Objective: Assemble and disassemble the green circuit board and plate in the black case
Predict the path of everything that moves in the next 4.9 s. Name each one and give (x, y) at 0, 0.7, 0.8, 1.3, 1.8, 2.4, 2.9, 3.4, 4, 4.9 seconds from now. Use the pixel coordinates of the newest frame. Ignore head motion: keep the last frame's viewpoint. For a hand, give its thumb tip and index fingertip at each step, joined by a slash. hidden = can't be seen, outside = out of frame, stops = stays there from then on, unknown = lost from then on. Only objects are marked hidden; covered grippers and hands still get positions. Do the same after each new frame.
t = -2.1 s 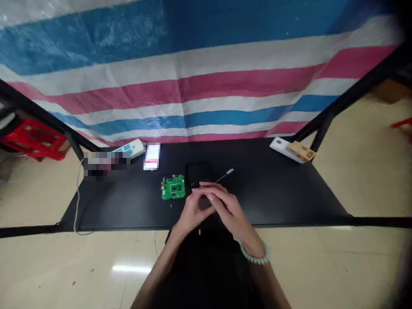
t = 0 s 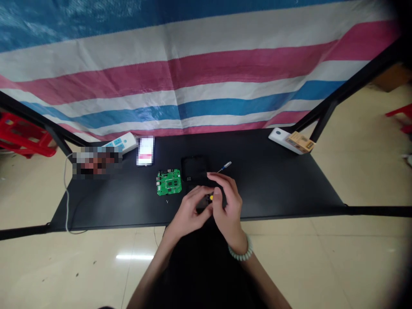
left hand: (214, 203)/(217, 198) (213, 201)/(210, 198) (214, 203)/(216, 196) (215, 202)/(216, 194) (214, 203)/(219, 195) (213, 200)/(213, 191) (213, 198)/(208, 196) (212, 202)/(211, 202) (202, 204)/(202, 193) (202, 204)/(202, 194)
right hand: (217, 188)/(208, 177) (212, 191)/(208, 176) (213, 190)/(210, 175) (211, 192)/(208, 187) (209, 194)/(206, 195) (213, 188)/(204, 192) (209, 189)/(201, 190) (212, 196)/(207, 203) (207, 189)/(206, 201) (211, 191)/(208, 196)

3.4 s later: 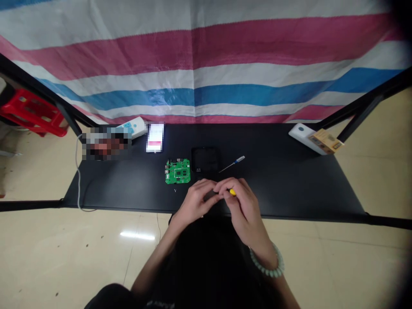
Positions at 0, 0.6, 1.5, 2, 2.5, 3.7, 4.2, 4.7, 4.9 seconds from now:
yellow and black screwdriver: (230, 191) (220, 193) (229, 189) (237, 193) (242, 203) (260, 192) (257, 188) stops
left hand: (223, 196)/(222, 196) (210, 197)/(211, 185) (211, 196)/(211, 186) (211, 196)/(211, 186) (210, 196)/(211, 186) (215, 194)/(217, 193) (215, 194)/(217, 193) (219, 191)/(216, 191) (207, 185)/(205, 187)
right hand: (227, 189)/(220, 196) (221, 182)/(219, 195) (225, 185)/(220, 190) (230, 186)/(225, 192) (230, 191)/(226, 190) (277, 188)/(271, 189) (276, 184)/(269, 185) stops

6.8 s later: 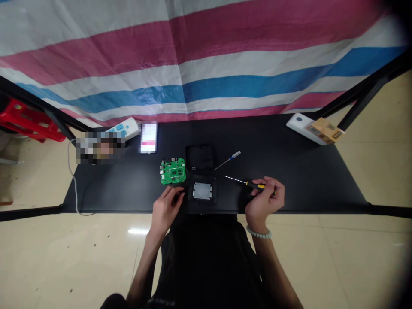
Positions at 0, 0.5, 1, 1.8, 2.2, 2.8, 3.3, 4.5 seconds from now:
yellow and black screwdriver: (251, 184) (251, 184) (256, 184) (229, 188) (219, 187) (213, 186) (197, 182) hidden
left hand: (182, 193)/(184, 190) (181, 190)/(184, 187) (193, 206)/(197, 198) (198, 201)/(199, 188) stops
right hand: (272, 180)/(265, 180) (272, 180)/(265, 180) (271, 181)/(271, 181) (224, 187)/(229, 176) (212, 186)/(215, 170) (209, 186)/(210, 170) (199, 187)/(187, 172) (185, 176)/(185, 180)

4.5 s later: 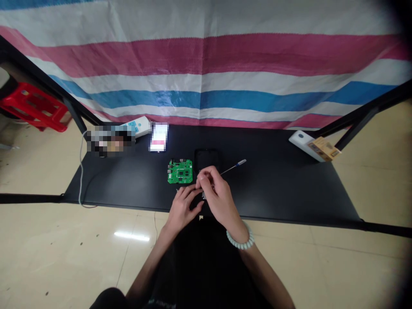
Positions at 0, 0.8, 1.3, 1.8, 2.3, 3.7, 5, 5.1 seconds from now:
yellow and black screwdriver: hidden (211, 185) (210, 184) (214, 183) (208, 189) (249, 190) (230, 192) (230, 191)
left hand: (201, 201)/(203, 190) (201, 200)/(204, 190) (201, 200)/(203, 191) (201, 200)/(204, 191) (201, 200)/(204, 191) (201, 198)/(204, 191) (201, 192)/(203, 194) (201, 192)/(203, 194)
right hand: (200, 175)/(198, 179) (209, 175)/(210, 180) (210, 173)/(205, 180) (209, 178)/(206, 184) (209, 173)/(207, 186) (254, 183)/(253, 182) (237, 186)/(238, 184) (236, 186)/(238, 184)

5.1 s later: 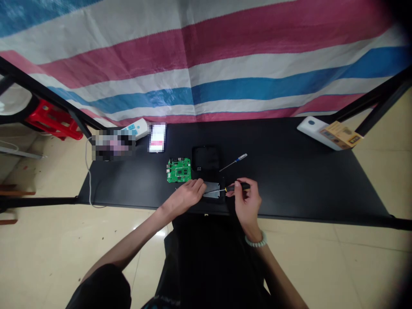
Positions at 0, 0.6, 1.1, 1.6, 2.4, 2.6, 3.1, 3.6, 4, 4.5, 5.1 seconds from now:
yellow and black screwdriver: (229, 188) (229, 188) (229, 188) (229, 188) (230, 187) (229, 187) (234, 188) (212, 174) (213, 177) (208, 177) (206, 177)
left hand: (200, 190)/(202, 192) (191, 190)/(204, 191) (195, 189)/(203, 192) (180, 183)/(182, 179) (185, 191)/(188, 188) (186, 190)/(187, 187) (194, 203)/(198, 198) (204, 199)/(206, 191) (204, 199)/(206, 192) (203, 198)/(205, 196) (204, 196)/(204, 195)
right hand: (235, 182)/(238, 180) (235, 183)/(237, 180) (235, 183)/(237, 180) (235, 182)/(237, 180) (236, 182)/(237, 179) (235, 182)/(237, 179) (241, 184)/(247, 178) (209, 177)/(205, 167) (209, 176)/(205, 167) (205, 177)/(198, 174) (191, 170)/(188, 174)

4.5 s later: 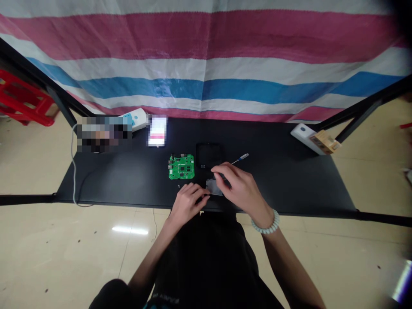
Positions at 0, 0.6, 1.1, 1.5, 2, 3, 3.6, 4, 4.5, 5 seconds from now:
left hand: (208, 196)/(209, 194) (208, 194)/(207, 193) (205, 201)/(208, 191) (201, 204)/(209, 198) (204, 201)/(212, 196) (203, 199)/(211, 198) (203, 199)/(211, 196) (203, 168)/(209, 163) (202, 168)/(209, 166) (204, 173)/(211, 166)
right hand: (218, 175)/(210, 172) (207, 167)/(201, 171) (210, 171)/(210, 176) (206, 172)/(205, 175) (216, 174)/(212, 171) (203, 163)/(200, 160) (213, 167)/(208, 170) (223, 172)/(217, 177) (225, 172)/(221, 172) (228, 167)/(224, 171)

